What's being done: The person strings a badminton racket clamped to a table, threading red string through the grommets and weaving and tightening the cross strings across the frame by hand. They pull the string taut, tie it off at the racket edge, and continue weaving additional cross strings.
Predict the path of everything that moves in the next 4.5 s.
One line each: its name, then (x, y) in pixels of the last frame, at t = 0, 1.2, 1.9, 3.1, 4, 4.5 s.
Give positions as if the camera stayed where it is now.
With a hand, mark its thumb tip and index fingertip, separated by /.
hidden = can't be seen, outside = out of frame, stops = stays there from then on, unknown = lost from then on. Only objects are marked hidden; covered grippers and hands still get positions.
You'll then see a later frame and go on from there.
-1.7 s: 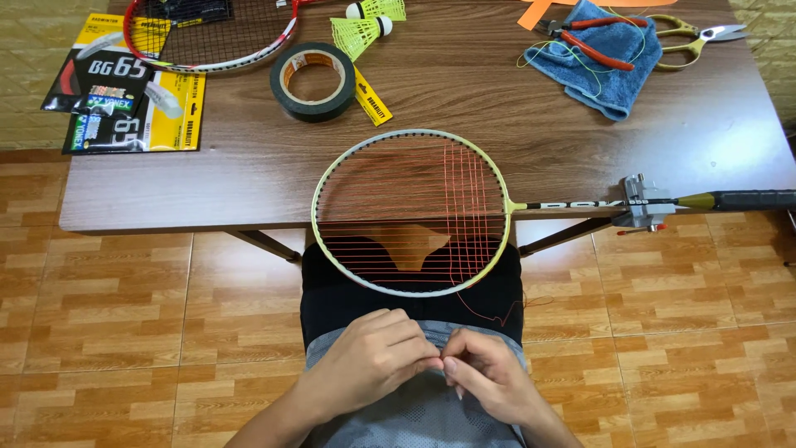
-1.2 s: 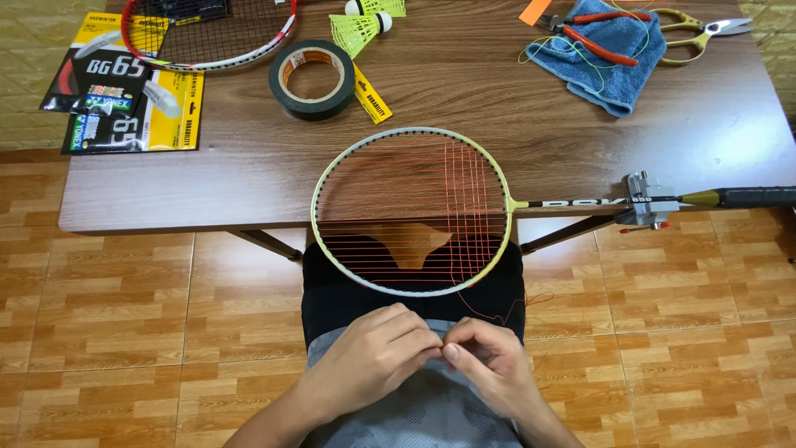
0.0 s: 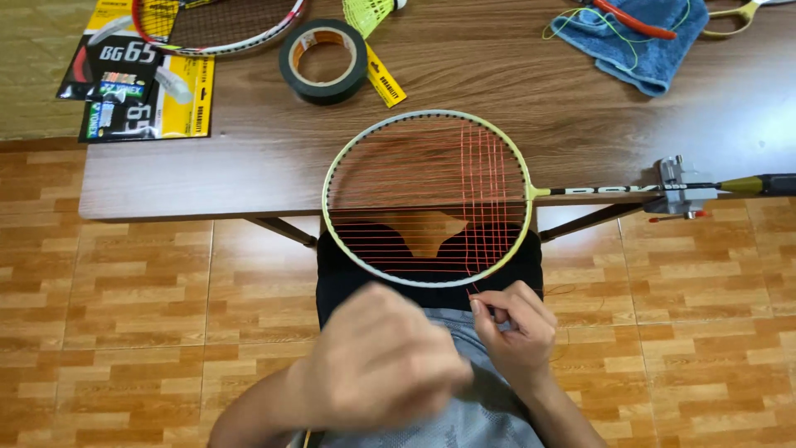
red badminton string: (476, 299) (470, 291) (469, 292) (469, 285) (470, 286) (466, 281)
left hand: (442, 390)/(451, 369) (461, 297)/(456, 284) (460, 297)/(454, 286) (453, 285)/(450, 276) stops

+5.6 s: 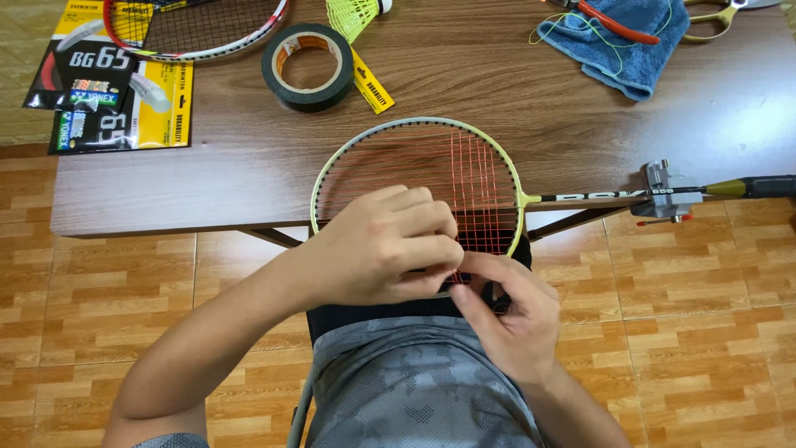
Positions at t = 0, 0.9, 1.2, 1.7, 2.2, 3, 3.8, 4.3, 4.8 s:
left hand: (446, 278)/(446, 263) (420, 272)/(422, 266) (426, 271)/(429, 268) (438, 272)/(434, 263) (453, 238)/(450, 223) (425, 264)/(430, 261) (441, 244)/(440, 233) (438, 245)/(437, 233) (419, 256)/(426, 247)
right hand: (458, 284)/(463, 259) (463, 288)/(467, 286) (460, 284)/(465, 280) (461, 284)/(470, 265) (477, 254)/(475, 242) (453, 280)/(458, 275) (474, 258)/(480, 235) (469, 258)/(471, 248) (453, 270)/(459, 268)

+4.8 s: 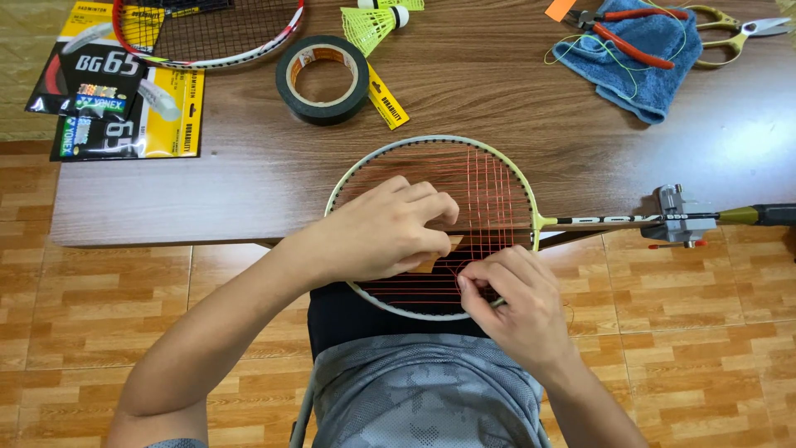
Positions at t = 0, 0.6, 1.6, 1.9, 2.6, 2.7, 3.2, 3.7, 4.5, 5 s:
red badminton string: (458, 276) (455, 267) (459, 272) (459, 269) (456, 260) (455, 260) (457, 260) (467, 267) (460, 265) (459, 270)
left hand: (429, 264)/(436, 255) (445, 265)/(435, 261) (426, 244)/(426, 233) (435, 250)/(439, 238) (446, 253)/(436, 247) (448, 253)/(442, 247) (446, 257)/(448, 253) (476, 202)/(475, 190) (438, 238)/(447, 234) (453, 236)/(454, 222)
right hand: (462, 279)/(469, 277) (457, 276)/(463, 271) (478, 261)/(484, 257) (466, 267)/(472, 262) (459, 263)/(466, 261) (461, 262)/(467, 260) (459, 263)/(469, 257) (491, 215)/(487, 209) (465, 254)/(472, 252) (476, 238)/(484, 217)

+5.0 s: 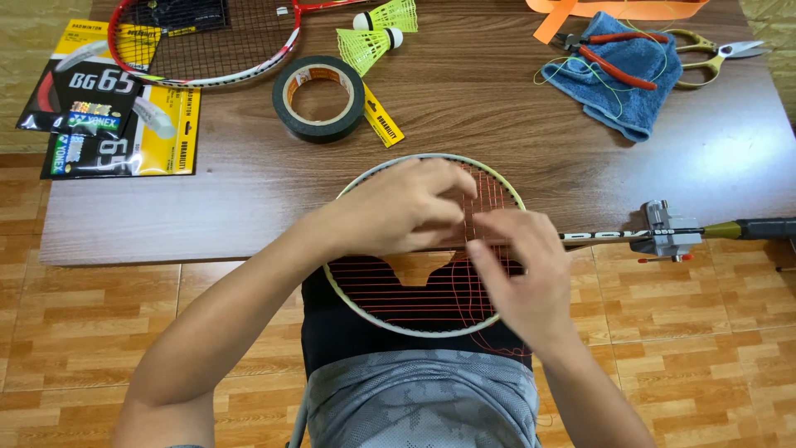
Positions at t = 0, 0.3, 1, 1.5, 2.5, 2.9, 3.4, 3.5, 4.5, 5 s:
red badminton string: (456, 276) (467, 263) (449, 255) (447, 253) (444, 254) (448, 223) (446, 245) (444, 245) (446, 202) (444, 234)
left hand: (449, 243)/(451, 229) (463, 170)/(461, 161) (434, 224)/(433, 216) (441, 231)/(434, 227) (444, 233)/(439, 227) (461, 161)/(459, 157) (427, 203)/(425, 193) (429, 207)/(426, 196) (448, 157)/(445, 151) (430, 187)/(427, 177)
right hand: (473, 245)/(480, 224) (476, 187)/(471, 176) (459, 245)/(466, 239) (453, 250)/(460, 241) (449, 250)/(459, 234) (478, 218)/(471, 200) (468, 239)/(473, 229) (464, 240)/(469, 230) (471, 208)/(474, 184) (471, 218)/(476, 210)

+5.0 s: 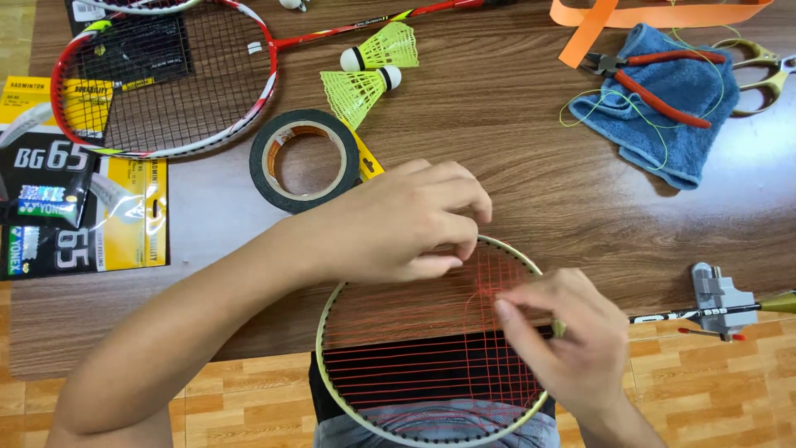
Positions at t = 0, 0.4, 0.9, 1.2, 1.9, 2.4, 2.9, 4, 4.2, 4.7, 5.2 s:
red badminton string: (470, 324) (467, 327) (466, 329) (465, 327) (466, 319) (463, 319) (464, 318) (465, 318) (465, 317) (467, 311) (465, 308)
left hand: (453, 272)/(449, 262) (452, 285)/(449, 277) (454, 289)/(449, 278) (460, 284)/(456, 276) (464, 269)/(463, 254) (448, 284)/(451, 272) (449, 286)/(453, 273) (469, 269)/(468, 260) (467, 271)/(460, 263) (493, 260)/(483, 249) (473, 222)/(475, 218)
right hand: (503, 302)/(510, 295) (480, 314)/(488, 309) (471, 310)/(481, 305) (481, 303)/(491, 287) (505, 274)/(510, 268) (489, 292)/(497, 293) (476, 291)/(484, 290) (477, 292)/(486, 291) (478, 292)/(486, 290) (504, 270)/(503, 250) (491, 277)/(497, 271)

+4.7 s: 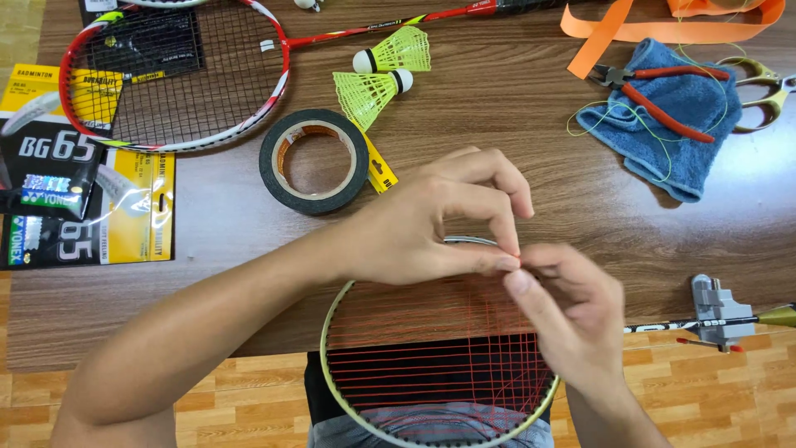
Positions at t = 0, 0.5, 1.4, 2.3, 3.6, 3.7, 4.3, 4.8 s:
left hand: (505, 269)/(495, 258) (480, 230)/(482, 225) (476, 266)/(495, 246) (475, 269)/(498, 231) (477, 264)/(502, 233) (477, 265)/(500, 237) (502, 231)/(505, 225) (490, 251)/(490, 243)
right hand: (510, 279)/(510, 259) (497, 284)/(504, 280) (490, 284)/(497, 278) (489, 279)/(501, 282) (494, 262)/(496, 249) (491, 259)/(497, 249) (521, 237)/(524, 204) (507, 258)/(513, 247)

